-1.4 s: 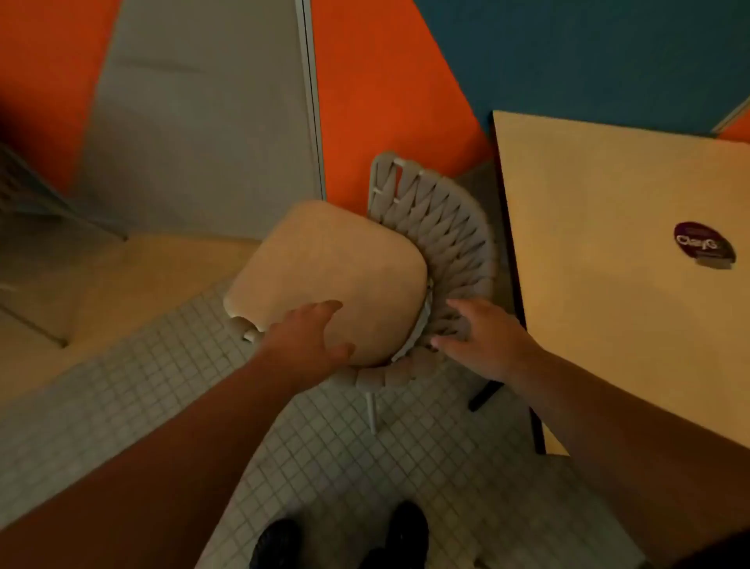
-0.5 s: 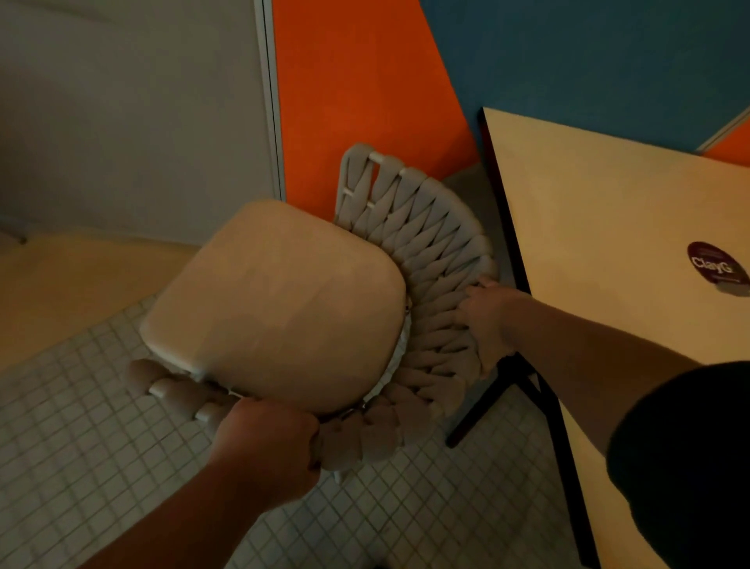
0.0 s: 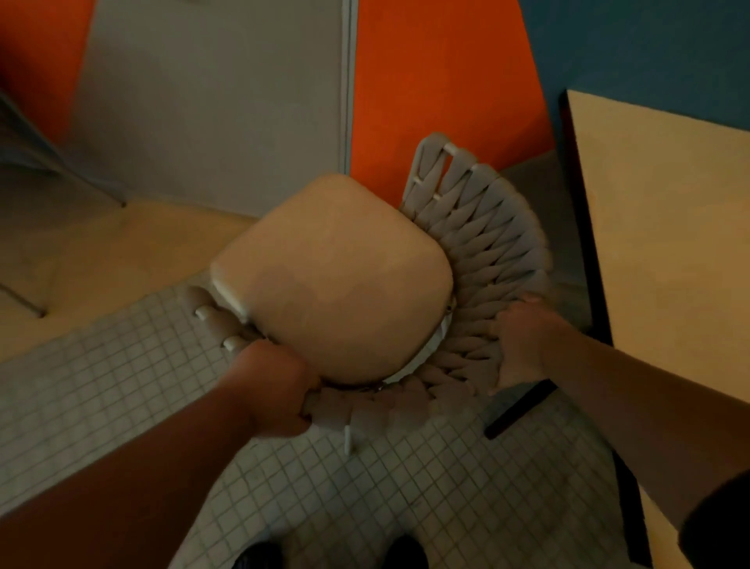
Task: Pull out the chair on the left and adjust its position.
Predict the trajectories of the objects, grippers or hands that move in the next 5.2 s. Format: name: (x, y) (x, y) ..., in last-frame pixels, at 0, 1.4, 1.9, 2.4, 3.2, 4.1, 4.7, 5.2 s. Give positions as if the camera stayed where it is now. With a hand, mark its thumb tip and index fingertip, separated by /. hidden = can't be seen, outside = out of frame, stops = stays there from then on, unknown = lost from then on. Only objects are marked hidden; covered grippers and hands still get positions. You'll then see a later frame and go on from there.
woven-back beige chair: (369, 293) (340, 301) (342, 300) (344, 299) (334, 298) (336, 297) (365, 292) (372, 295)
right hand: (481, 386)/(486, 339) (465, 282)/(524, 248) unknown

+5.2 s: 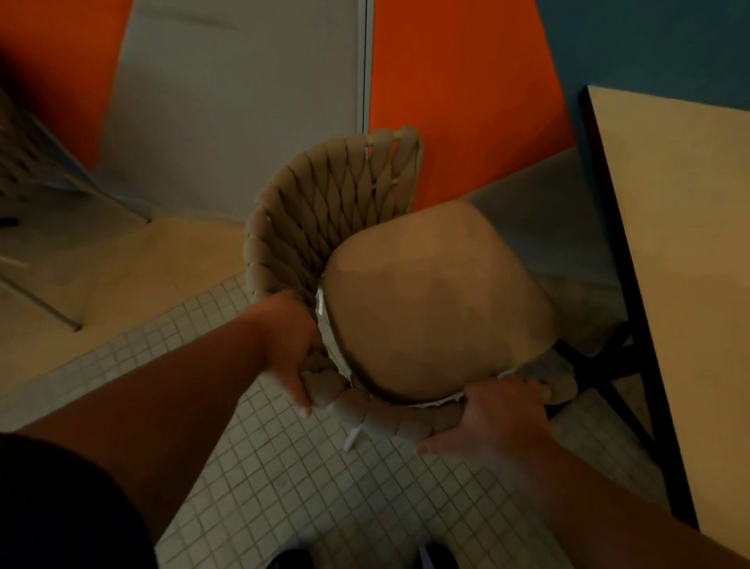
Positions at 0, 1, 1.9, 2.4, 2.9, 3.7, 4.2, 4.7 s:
woven-back beige chair: (398, 299) (394, 295) (407, 298) (415, 291) (412, 259) stops
left hand: (316, 414)/(310, 361) (311, 353)/(300, 356) (297, 316)/(277, 305) (300, 284)/(277, 271) (357, 407)/(330, 309) (456, 536)/(422, 353) outside unknown
right hand: (412, 450)/(463, 399) (484, 376)/(470, 377) (438, 401)/(441, 402) (418, 385)/(417, 393) (446, 445)/(480, 406) outside/(678, 474) outside unknown

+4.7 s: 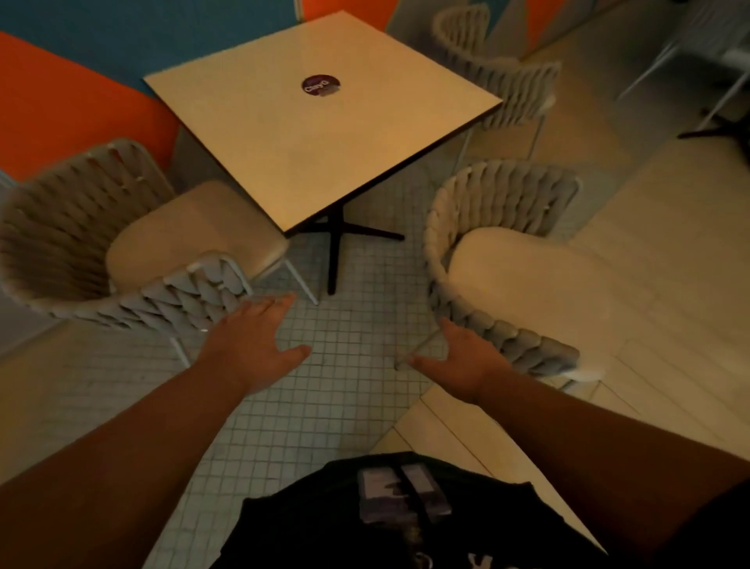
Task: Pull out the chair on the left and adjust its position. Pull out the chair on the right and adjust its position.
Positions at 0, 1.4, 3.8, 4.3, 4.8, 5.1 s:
woven-back beige chair: (521, 282) (527, 265) (533, 274) (529, 270) (525, 266) (532, 265)
left hand: (310, 345)/(287, 289) (448, 304)/(443, 293) unknown
right hand: (399, 353)/(429, 315) (500, 331)/(517, 338) (580, 335)/(596, 335) unknown

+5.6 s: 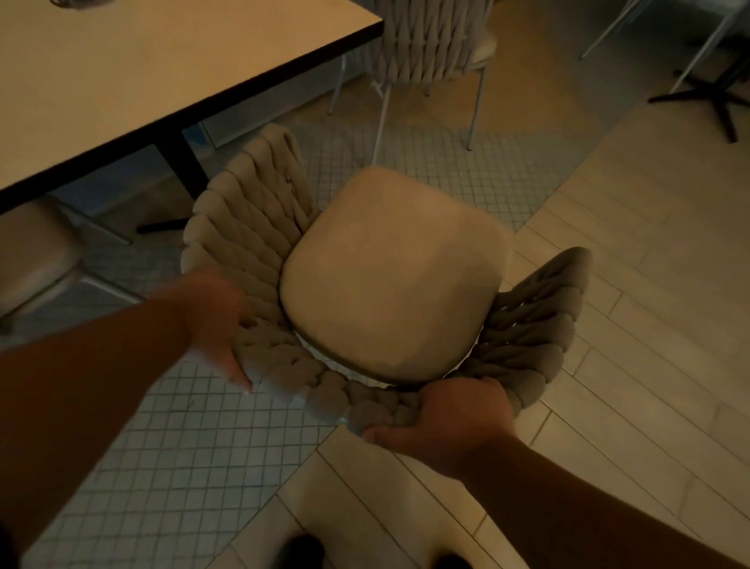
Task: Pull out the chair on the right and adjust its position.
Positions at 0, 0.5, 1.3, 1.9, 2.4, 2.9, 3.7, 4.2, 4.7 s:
woven-back beige chair: (381, 293) (381, 290) (403, 301) (403, 300) (400, 294) (387, 289) (384, 281) stops
left hand: (260, 398)/(248, 339) (278, 401)/(249, 349) (420, 449)/(371, 400) (387, 382)/(346, 335) unknown
right hand: (363, 437)/(428, 430) (393, 440)/(452, 422) (523, 408)/(528, 357) (497, 355)/(528, 361) (501, 365)/(532, 364) (518, 324)/(536, 329) (535, 274)/(552, 274) (532, 264)/(564, 227) (508, 340)/(490, 293)

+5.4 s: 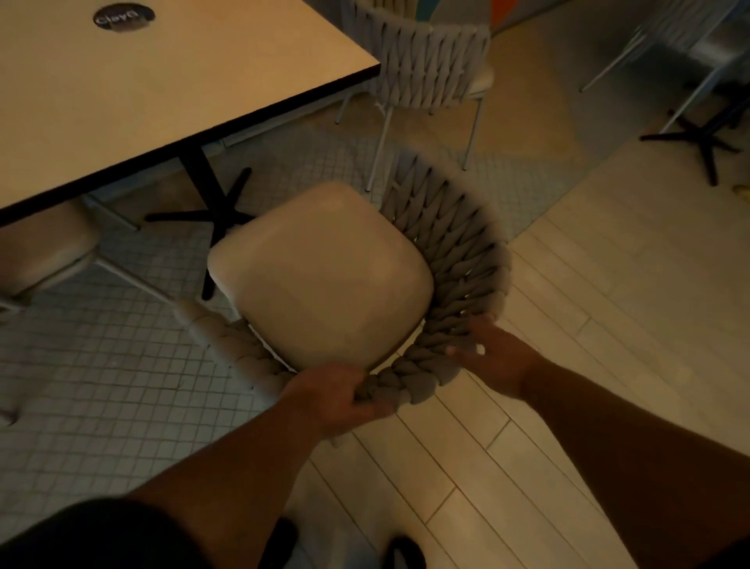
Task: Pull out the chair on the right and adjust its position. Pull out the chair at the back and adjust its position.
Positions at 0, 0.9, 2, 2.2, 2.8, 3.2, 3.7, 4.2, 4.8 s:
woven-back beige chair: (354, 287) (318, 280) stops
woven-back beige chair: (424, 65) (424, 65) (424, 65) (424, 65) (424, 65) (424, 65) (409, 44) (408, 44) (406, 51)
left hand: (394, 404)/(367, 391) (407, 342)/(359, 264) (612, 76)/(557, 39) (601, 40)/(536, 16) outside (508, 41)/(468, 27) (405, 34)/(393, 4) (406, 42)/(395, 40) (457, 48)/(442, 53)
right hand: (437, 350)/(466, 317) (689, 345)/(645, 223) (712, 27)/(654, 10) (667, 21)/(619, 4) outside (510, 3)/(489, 8) (440, 39)/(439, 43) (446, 35)/(451, 33) (487, 38)/(485, 33)

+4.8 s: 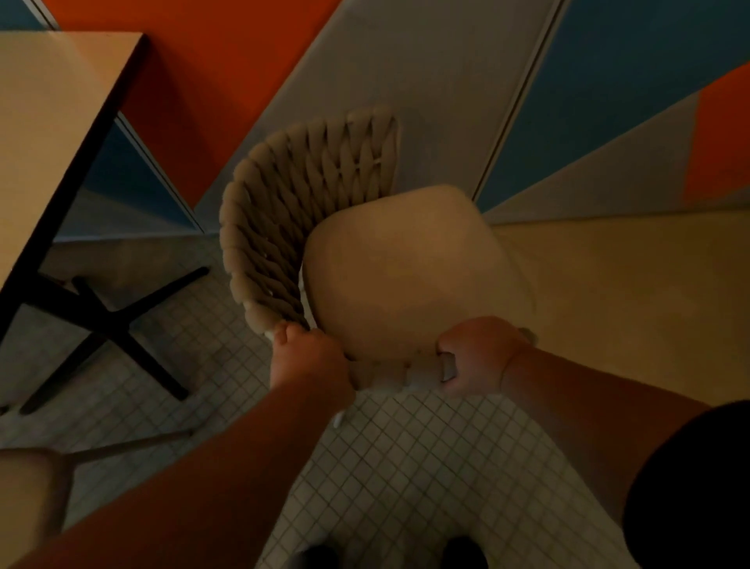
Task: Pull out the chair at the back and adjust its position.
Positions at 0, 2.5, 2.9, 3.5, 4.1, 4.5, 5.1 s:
woven-back beige chair: (375, 267) (350, 272) (346, 292) (355, 292) (363, 292) (359, 290) (364, 298)
left hand: (346, 380)/(327, 363) (260, 319)/(217, 310) (328, 376)/(277, 390) (341, 374)/(288, 389) (260, 378)/(261, 309) (257, 385)/(269, 335) (314, 423)/(275, 385)
right hand: (434, 386)/(446, 367) (466, 329)/(490, 335) (497, 287)/(519, 288) (504, 281)/(531, 271) (372, 424)/(419, 383) (381, 413)/(423, 386) (451, 406)/(462, 356)

